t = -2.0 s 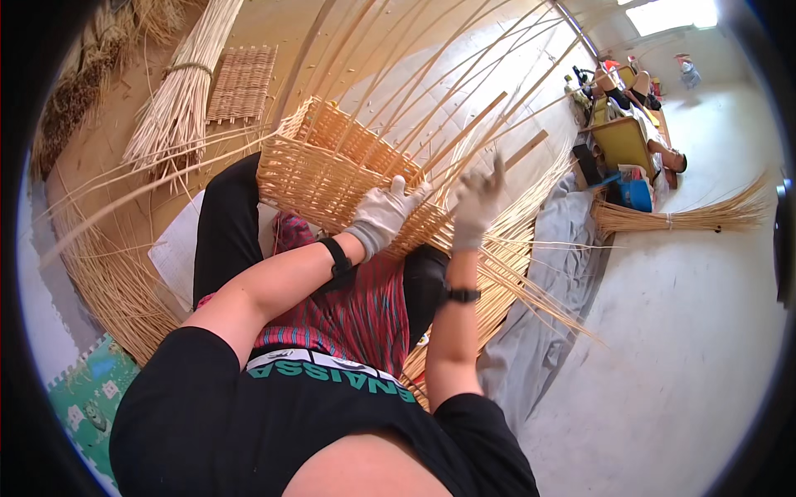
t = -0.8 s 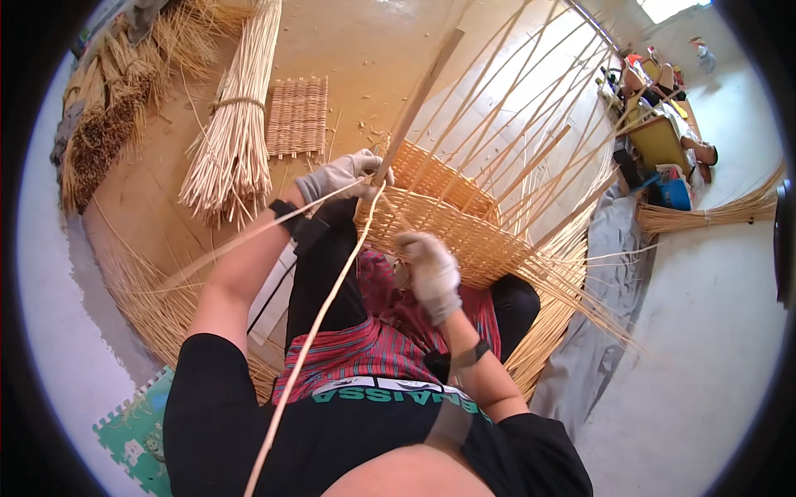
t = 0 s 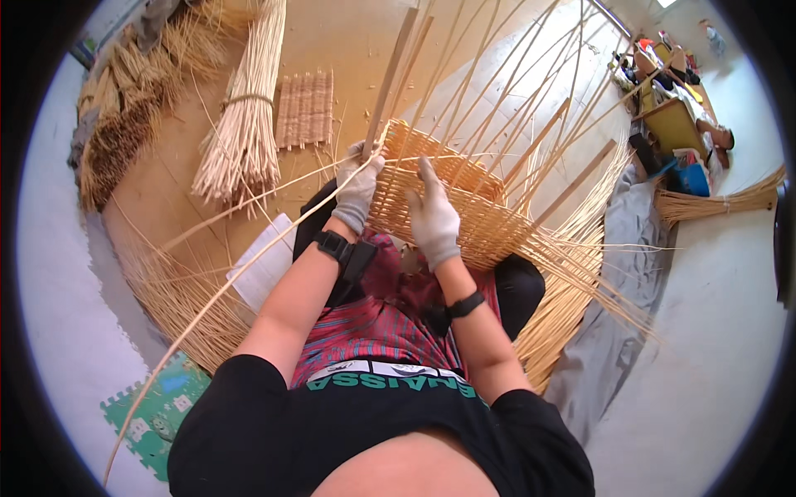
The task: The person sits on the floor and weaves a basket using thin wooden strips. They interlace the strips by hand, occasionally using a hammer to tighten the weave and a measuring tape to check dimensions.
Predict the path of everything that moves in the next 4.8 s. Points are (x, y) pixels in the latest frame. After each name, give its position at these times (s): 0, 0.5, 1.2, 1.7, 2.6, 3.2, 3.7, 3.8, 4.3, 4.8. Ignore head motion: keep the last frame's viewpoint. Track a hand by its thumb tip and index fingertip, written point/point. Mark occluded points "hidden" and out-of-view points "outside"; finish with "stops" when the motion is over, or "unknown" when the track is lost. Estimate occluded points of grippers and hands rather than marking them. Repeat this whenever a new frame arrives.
partly woven wicker basket: (448, 199) (443, 200) (449, 198) (438, 197) (448, 195) (434, 188) (445, 190) (445, 194) (436, 192) (450, 195)
left hand: (382, 156)/(376, 147) (372, 157)/(367, 150) (447, 178)/(452, 161) (486, 216)/(512, 196) (314, 139)/(323, 131) (356, 174)/(356, 160) (348, 136)/(354, 139) (357, 138)/(362, 137) (373, 136)/(370, 135) (415, 156)/(402, 153)
right hand: (408, 189)/(425, 160) (470, 204)/(468, 200) (509, 207)/(516, 196) (536, 228)/(545, 221) (311, 167)/(315, 116) (307, 207)/(312, 209) (283, 99)/(276, 94) (325, 73)/(316, 63) (452, 165)/(457, 147) (461, 122)/(478, 93)

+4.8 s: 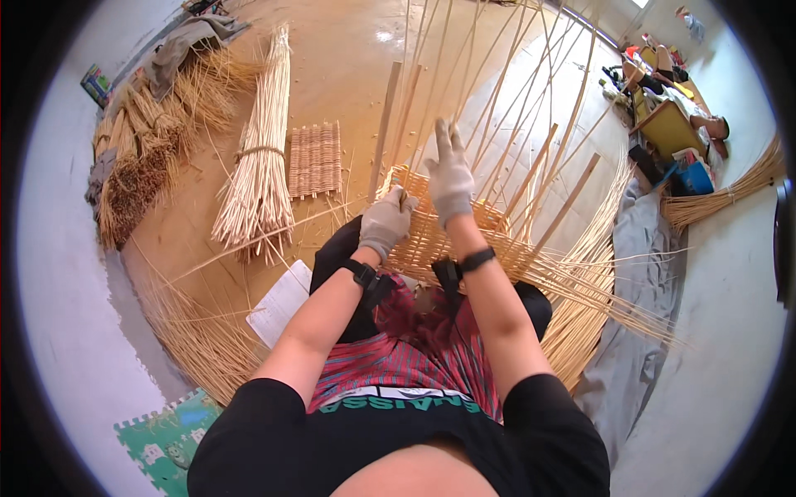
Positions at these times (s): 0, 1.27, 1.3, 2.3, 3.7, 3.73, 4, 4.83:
partly woven wicker basket: (450, 234) (446, 235) (449, 233) (444, 233) (452, 244) (454, 246) (450, 273) (439, 257)
small blue and white tape measure: hidden hidden hidden hidden (531, 368) (531, 368) (531, 368) (553, 341)
left hand: (414, 201)/(403, 199) (462, 242)/(466, 227) (437, 233)/(434, 222) (386, 197)/(382, 187) (462, 232)/(461, 219) (457, 231)/(454, 219) (452, 244)/(455, 234) (522, 326)/(525, 318)
right hand: (451, 164)/(462, 135) (538, 269)/(542, 256) (518, 261)/(521, 247) (413, 152)/(414, 131) (575, 346)/(578, 333) (567, 357)/(570, 345) (511, 398)/(514, 391) (559, 333)/(565, 316)

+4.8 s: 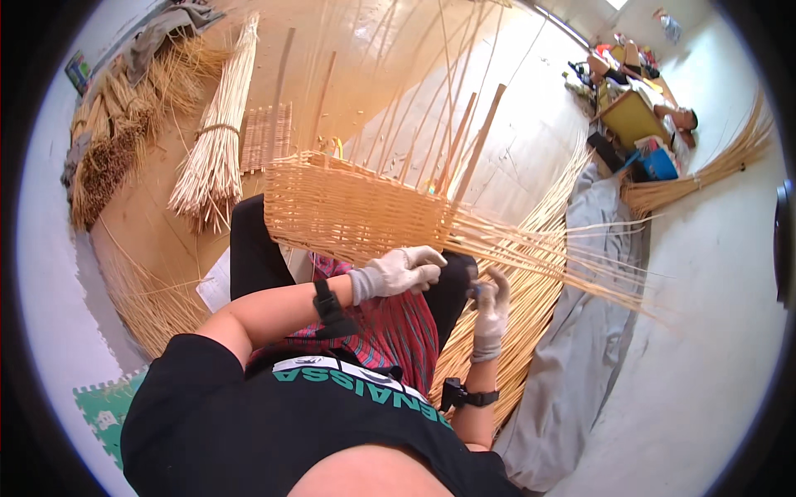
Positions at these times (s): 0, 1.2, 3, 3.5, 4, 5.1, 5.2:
partly woven wicker basket: (357, 209) (357, 209) (329, 164) (331, 171) (396, 192) (386, 209) (381, 202)
small blue and white tape measure: (476, 293) (529, 90) (415, 275) (548, 284) (464, 168) (437, 200) (431, 201)
left hand: (438, 272)/(443, 266) (290, 31)/(300, 29) (225, 79)/(234, 59) (182, 113)/(203, 103) (342, 92)/(356, 99) (336, 121)/(340, 126) (336, 114)/(342, 118)
right hand: (483, 285)/(492, 270) (518, 87)/(531, 96) (422, 262)/(430, 255) (562, 251)/(565, 258) (476, 138)/(464, 146) (443, 177)/(433, 185) (439, 176)/(429, 183)

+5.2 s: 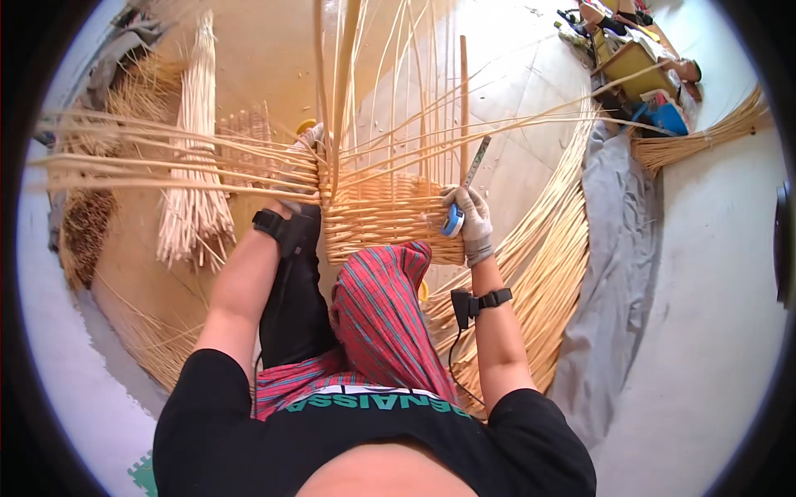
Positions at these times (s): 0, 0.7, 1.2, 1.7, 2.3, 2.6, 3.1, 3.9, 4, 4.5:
partly woven wicker basket: (391, 214) (358, 199) (371, 184) (386, 183) (387, 173) (382, 197) (378, 245) stops
small blue and white tape measure: (453, 221) (418, 212) (431, 195) (537, 348) (417, 360) (422, 337) (421, 310) (421, 324) (417, 325) (406, 336)
left hand: (318, 127)/(327, 130) (407, 193)/(400, 187) (407, 184)/(403, 165) (343, 247)/(346, 223) (368, 207)/(367, 171) (358, 251)/(362, 215) (357, 296)/(357, 266) (364, 298)/(366, 277) (363, 298)/(365, 276) (358, 307)/(357, 284)
right hand: (458, 187)/(446, 196) (433, 190)/(429, 192) (461, 179)/(447, 175) (568, 331)/(547, 330) (419, 335)/(409, 342) (421, 313)/(410, 322) (438, 282)/(419, 290) (424, 298)/(411, 305) (419, 300)/(407, 307) (407, 311)/(397, 317)

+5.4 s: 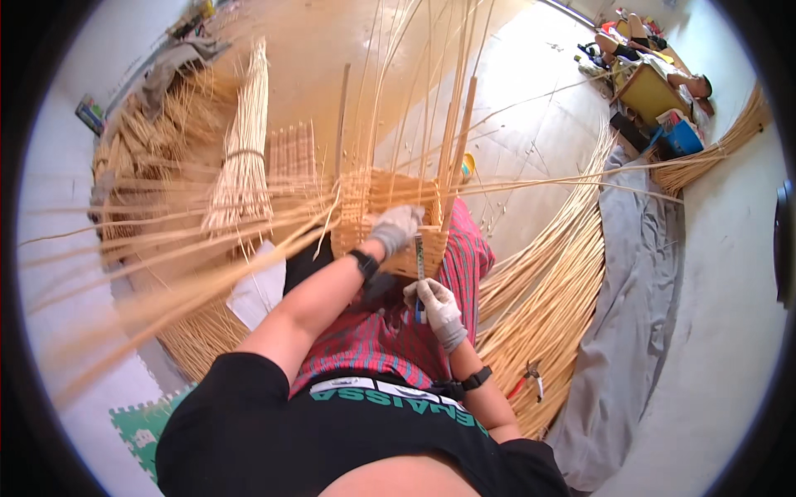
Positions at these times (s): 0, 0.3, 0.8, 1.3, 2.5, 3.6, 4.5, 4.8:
small blue and white tape measure: (420, 311) (428, 274) (511, 107) (487, 84) (426, 252) hidden (434, 348) (434, 348)
left hand: (427, 217)/(423, 213) (397, 248)/(407, 241) (345, 244)/(339, 219) (340, 246)/(336, 227) (342, 244)/(332, 227) (353, 194)/(355, 159) (363, 219)/(350, 207) (369, 218)/(357, 206)
right hand: (428, 280)/(417, 287) (429, 271)/(429, 276) (497, 105)/(505, 112) (475, 83)/(485, 89) (430, 272)/(420, 259) (277, 292)/(284, 282) (442, 221)/(445, 219) (440, 218)/(444, 218)

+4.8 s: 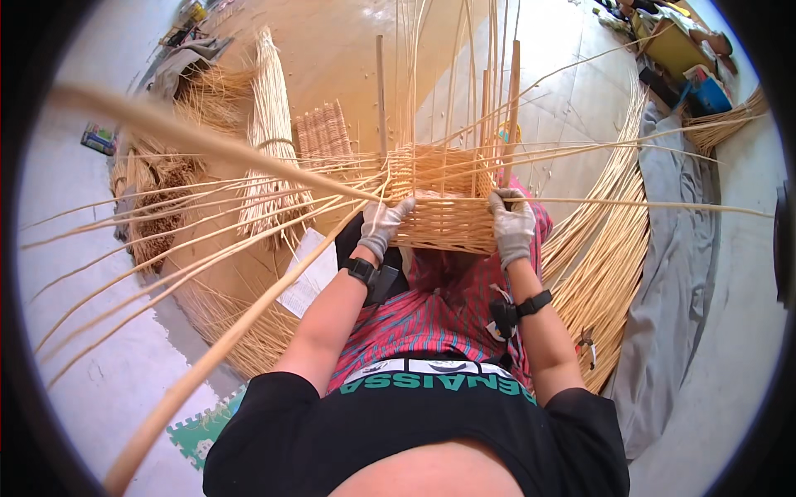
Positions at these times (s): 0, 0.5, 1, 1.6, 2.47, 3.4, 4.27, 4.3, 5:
left hand: (415, 203)/(398, 190) (414, 202)/(401, 200) (401, 209)/(389, 194) (409, 203)/(401, 198) (397, 204)/(386, 199) (452, 192)/(445, 195) (383, 204)/(372, 204) (382, 198)/(372, 201) (398, 201)/(387, 190)
right hand: (490, 195)/(494, 195) (448, 176)/(430, 193) (399, 105)/(405, 99) (467, 173)/(463, 167) (518, 189)/(528, 179) (479, 201)/(480, 199) (394, 243)/(393, 209) (360, 259)/(358, 218) (477, 169)/(480, 166)

